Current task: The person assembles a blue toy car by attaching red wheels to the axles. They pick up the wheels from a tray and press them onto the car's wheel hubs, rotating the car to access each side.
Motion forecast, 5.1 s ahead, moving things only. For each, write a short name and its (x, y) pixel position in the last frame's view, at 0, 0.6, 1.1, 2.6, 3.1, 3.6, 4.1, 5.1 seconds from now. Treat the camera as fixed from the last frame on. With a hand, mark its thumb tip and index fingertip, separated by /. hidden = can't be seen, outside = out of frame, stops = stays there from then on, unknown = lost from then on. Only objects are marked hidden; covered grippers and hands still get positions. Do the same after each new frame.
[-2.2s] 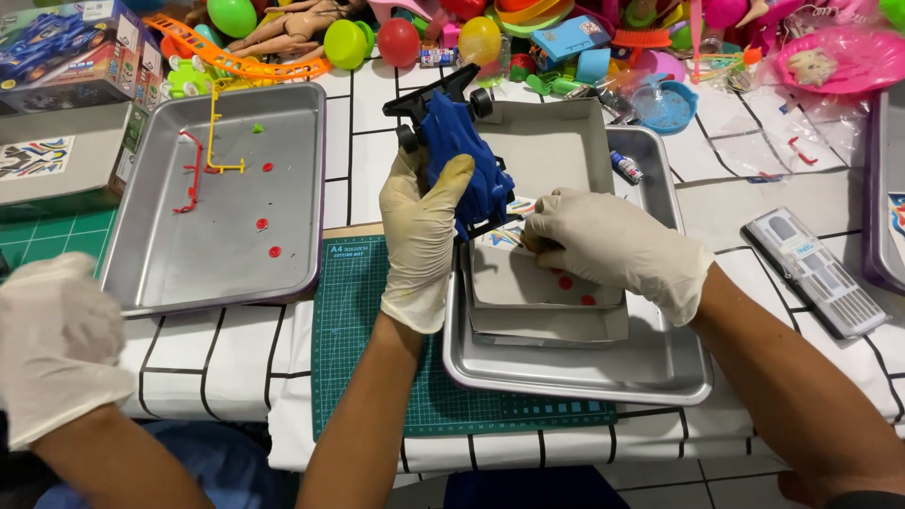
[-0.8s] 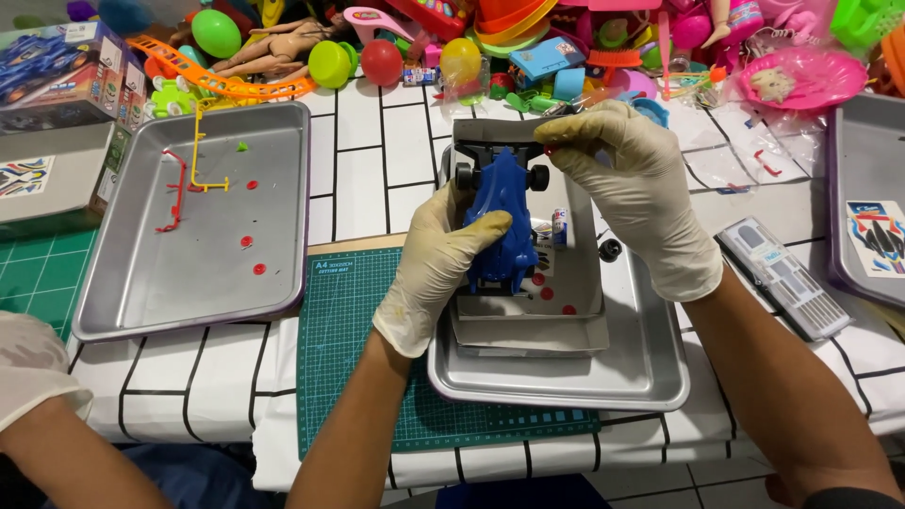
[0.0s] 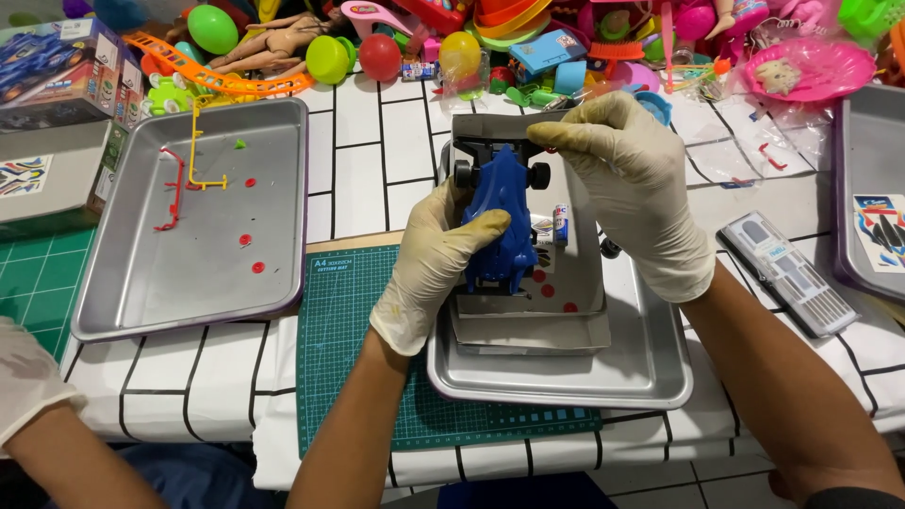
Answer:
blue toy car: (499, 215) (505, 217) (508, 216) (492, 207) (445, 183) (400, 174) (415, 177) (419, 174)
small red wheel: (550, 147) (552, 154) hidden (540, 135) (459, 98) (393, 72) (419, 79) (427, 89)
open grey cardboard box: (526, 216) (526, 216) (526, 216) (526, 216) (524, 212) (514, 188) (519, 201) (522, 234)
left hand: (508, 216)/(499, 175) (518, 215)/(510, 177) (523, 217)/(514, 176) (496, 206)/(484, 168) (458, 177)/(425, 147) (394, 175)/(373, 140) (414, 177)/(387, 140) (441, 167)/(395, 137)
right hand: (546, 141)/(540, 123) (571, 142)/(546, 134) (573, 153)/(559, 145) (567, 146)/(559, 97) (581, 169)/(583, 124) (596, 133)/(587, 74) (597, 154)/(586, 76) (483, 329)/(472, 334)

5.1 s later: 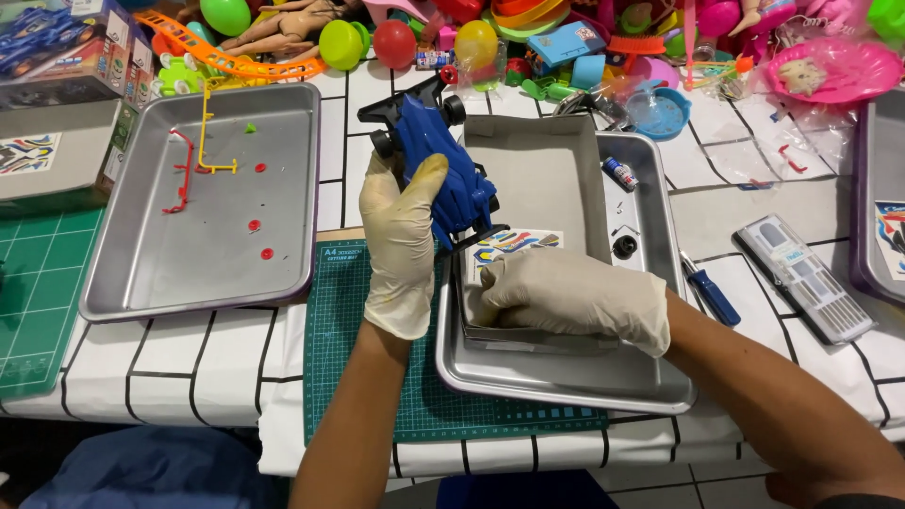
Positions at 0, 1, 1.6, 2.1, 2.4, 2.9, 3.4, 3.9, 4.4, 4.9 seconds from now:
blue toy car: (436, 163) (514, 213) (532, 221) (533, 221) stops
small red wheel: (448, 75) (542, 128) (563, 143) stops
left hand: (460, 156)/(413, 124) (529, 208)/(505, 168) (551, 227)/(530, 181) (555, 227)/(543, 163) (561, 227)/(541, 145) (556, 226)/(538, 146) (560, 226)/(540, 142) stops
right hand: (495, 323)/(483, 328) (588, 125)/(593, 122) (571, 130)/(574, 128) (575, 128)/(577, 129) (570, 127)/(577, 123) (572, 129)/(574, 122) (573, 133)/(574, 127) (577, 126)/(579, 120) (580, 130)/(579, 133) (583, 130)/(582, 132)

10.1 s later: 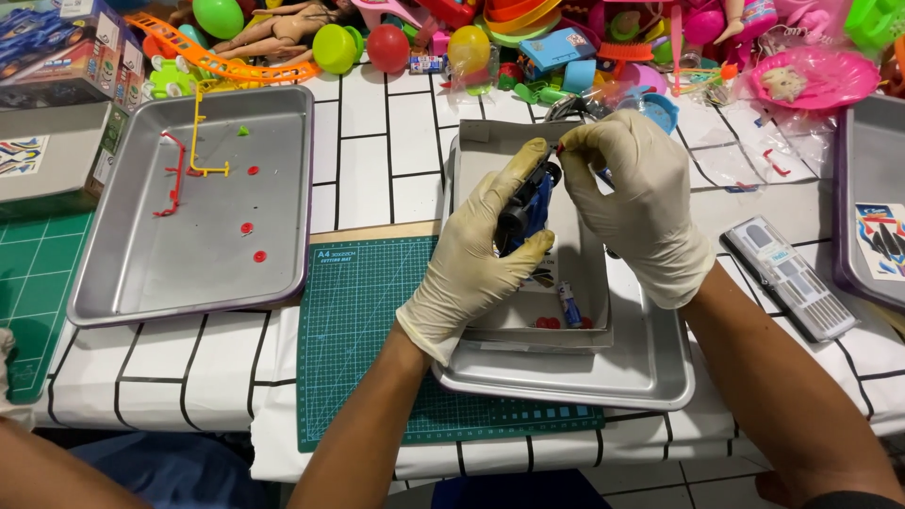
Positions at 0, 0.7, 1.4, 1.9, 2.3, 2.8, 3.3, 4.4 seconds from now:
blue toy car: (529, 211) (514, 211) (510, 214) (496, 215) (449, 187) (449, 179) stops
small red wheel: (559, 147) (538, 130) (536, 133) (509, 125) (421, 104) (407, 100) (395, 99) (396, 101)
left hand: (550, 231)/(539, 143) (536, 213)/(509, 142) (531, 217)/(502, 152) (515, 188)/(488, 162) (456, 150)/(428, 148) (463, 152)/(425, 145) (460, 160)/(419, 146) (460, 159)/(411, 139)
right hand: (573, 138)/(572, 141) (547, 167)/(545, 166) (526, 176)/(519, 154) (529, 176)/(515, 151) (502, 234)/(511, 202) (511, 209)/(520, 202) (505, 210)/(514, 197) (510, 203)/(519, 200)

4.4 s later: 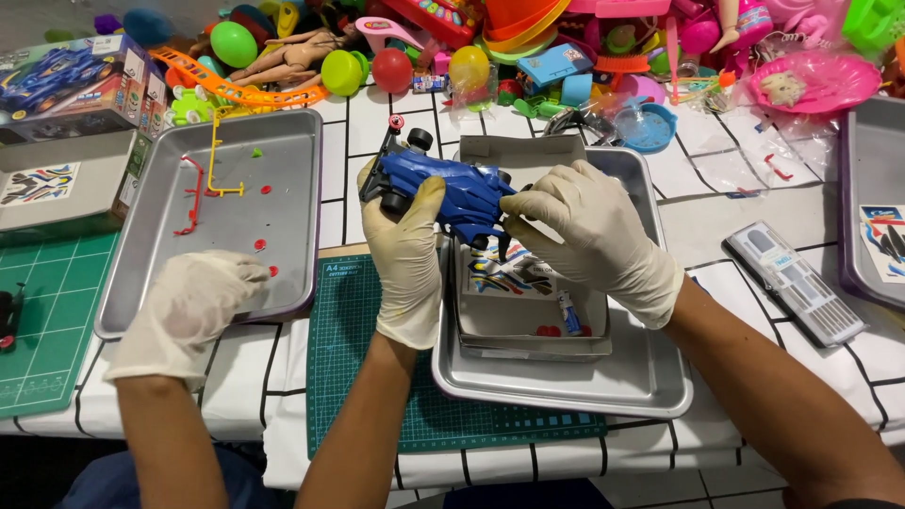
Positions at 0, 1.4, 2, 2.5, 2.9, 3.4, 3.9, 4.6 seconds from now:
blue toy car: (443, 191) (465, 198) (475, 182) (477, 183) (478, 190) (477, 195) stops
small red wheel: (394, 122) (430, 122) (447, 103) (458, 103) (474, 112) stops
left hand: (457, 173)/(410, 156) (490, 188)/(445, 161) (492, 177)/(466, 160) (494, 176)/(472, 158) (485, 190)/(469, 172) (481, 174)/(476, 170) (492, 175)/(482, 172) (489, 163)/(481, 167)
right hand: (505, 214)/(514, 211) (482, 259)/(489, 172) (488, 247)/(498, 159) (490, 245)/(501, 161) (491, 245)/(485, 168) (487, 251)/(485, 175) stops

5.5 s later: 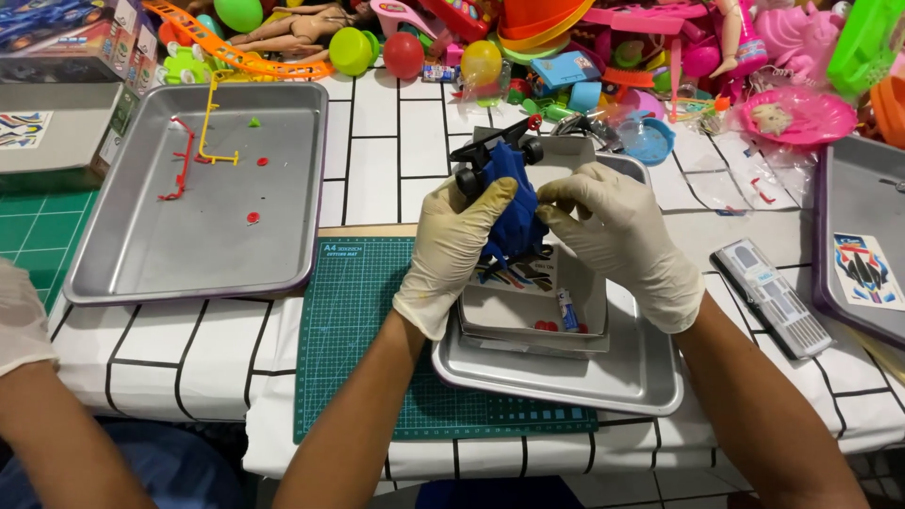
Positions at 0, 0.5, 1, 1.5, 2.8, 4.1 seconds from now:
blue toy car: (505, 201) (502, 193) (489, 183) (495, 178) (497, 186) (452, 176)
small red wheel: (534, 122) (515, 111) (490, 99) (500, 93) (510, 100) (454, 93)
left hand: (536, 172)/(523, 173) (519, 162)/(504, 163) (493, 149)/(485, 151) (515, 161)/(504, 149) (529, 170)/(524, 172) (475, 184)/(454, 160)
right hand: (546, 203)/(544, 194) (518, 240)/(527, 169) (512, 245)/(516, 152) (516, 236)/(524, 151) (509, 248)/(521, 146) (576, 202)/(579, 193)

